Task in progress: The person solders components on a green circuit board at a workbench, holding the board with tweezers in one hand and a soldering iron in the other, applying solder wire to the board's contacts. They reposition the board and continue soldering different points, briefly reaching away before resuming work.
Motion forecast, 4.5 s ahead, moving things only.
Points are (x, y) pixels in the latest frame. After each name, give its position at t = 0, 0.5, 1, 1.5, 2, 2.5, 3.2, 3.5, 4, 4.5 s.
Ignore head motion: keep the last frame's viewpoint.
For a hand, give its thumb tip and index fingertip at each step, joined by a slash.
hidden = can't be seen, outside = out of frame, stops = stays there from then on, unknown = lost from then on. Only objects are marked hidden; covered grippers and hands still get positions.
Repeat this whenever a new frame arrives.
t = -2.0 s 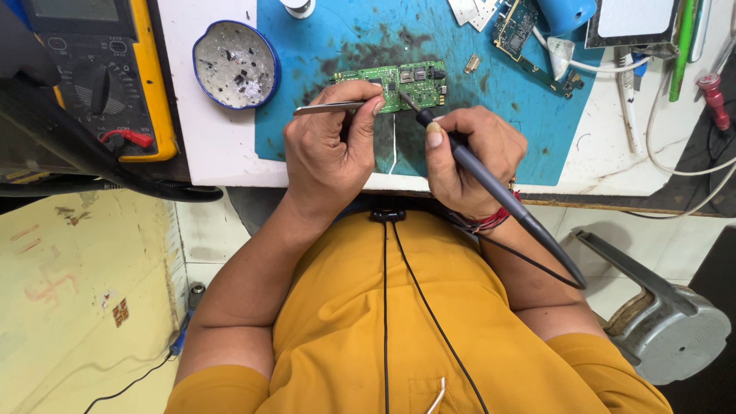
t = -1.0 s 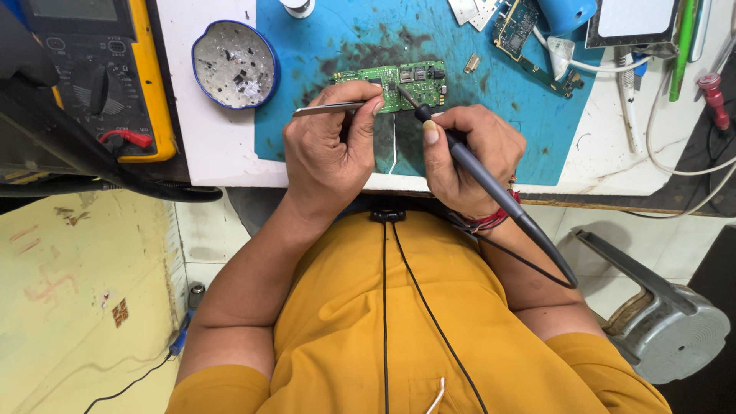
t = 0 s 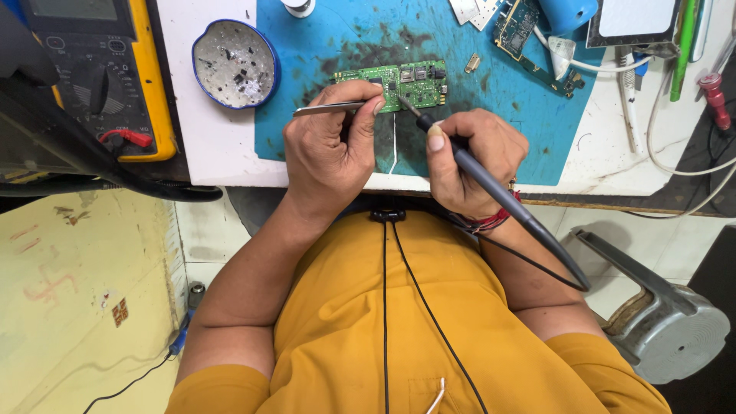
metal tweezers: (337, 107) (336, 107) (335, 107) (335, 107) (337, 107) (336, 107) (336, 107) (336, 106) (312, 83) (309, 81)
soldering iron: (482, 177) (483, 178) (484, 178) (486, 178) (490, 178) (492, 179) (486, 180) (487, 179) (440, 154) (434, 141)
left hand: (377, 98)/(374, 92) (377, 97)/(374, 91) (376, 97)/(373, 91) (376, 98)/(373, 92) (376, 97)/(372, 91) (378, 95)/(372, 91) (377, 97)/(374, 91) (377, 98)/(372, 93) (353, 75)/(352, 56) (356, 78)/(351, 72)
right hand: (437, 125)/(447, 132) (436, 127)/(445, 134) (436, 127)/(446, 135) (437, 129)/(448, 136) (442, 127)/(451, 135) (441, 129)/(453, 137) (436, 130)/(446, 138) (439, 130)/(448, 136) (419, 120)/(421, 104) (417, 116)/(417, 89)

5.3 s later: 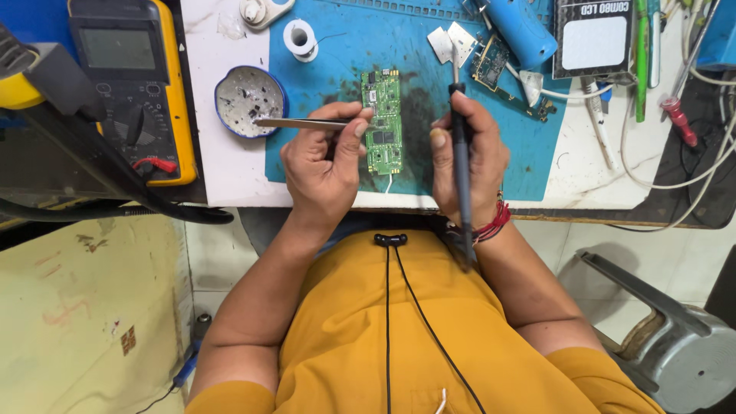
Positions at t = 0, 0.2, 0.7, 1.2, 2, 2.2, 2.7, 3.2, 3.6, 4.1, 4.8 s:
metal tweezers: (315, 124) (331, 132) (347, 136) stops
soldering iron: (461, 155) (469, 181) (477, 186) (468, 189) (472, 185) (469, 184) (476, 187) (473, 184) (464, 187) stops
left hand: (362, 121)/(356, 106) (373, 123)/(372, 107) (381, 126)/(380, 113) stops
right hand: (436, 126)/(460, 91) (433, 148)/(439, 133) (431, 145)/(438, 147) (423, 150)/(428, 150) (431, 147)/(437, 145) (427, 146)/(434, 145) (435, 148)/(440, 144) (434, 147)/(438, 146) (425, 149)/(430, 149) stops

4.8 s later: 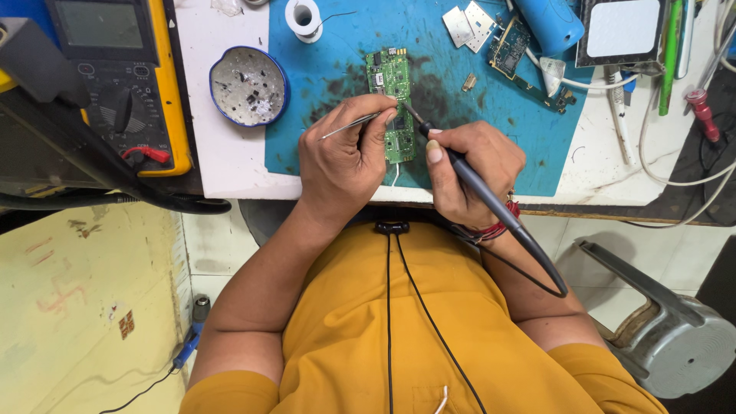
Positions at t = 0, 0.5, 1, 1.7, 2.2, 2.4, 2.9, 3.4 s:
metal tweezers: (355, 123) (353, 123) (314, 104) (314, 101) (341, 103) stops
soldering iron: (474, 182) (471, 181) (439, 154) (490, 180) stops
left hand: (390, 109)/(387, 104) (389, 108)/(387, 105) (364, 93)/(359, 79) (370, 100)/(372, 89) (381, 103)/(380, 101) stops
right hand: (435, 143)/(439, 139) (433, 142)/(438, 140) (418, 137)/(424, 116) (444, 141)/(454, 124) (439, 139)/(444, 141) stops

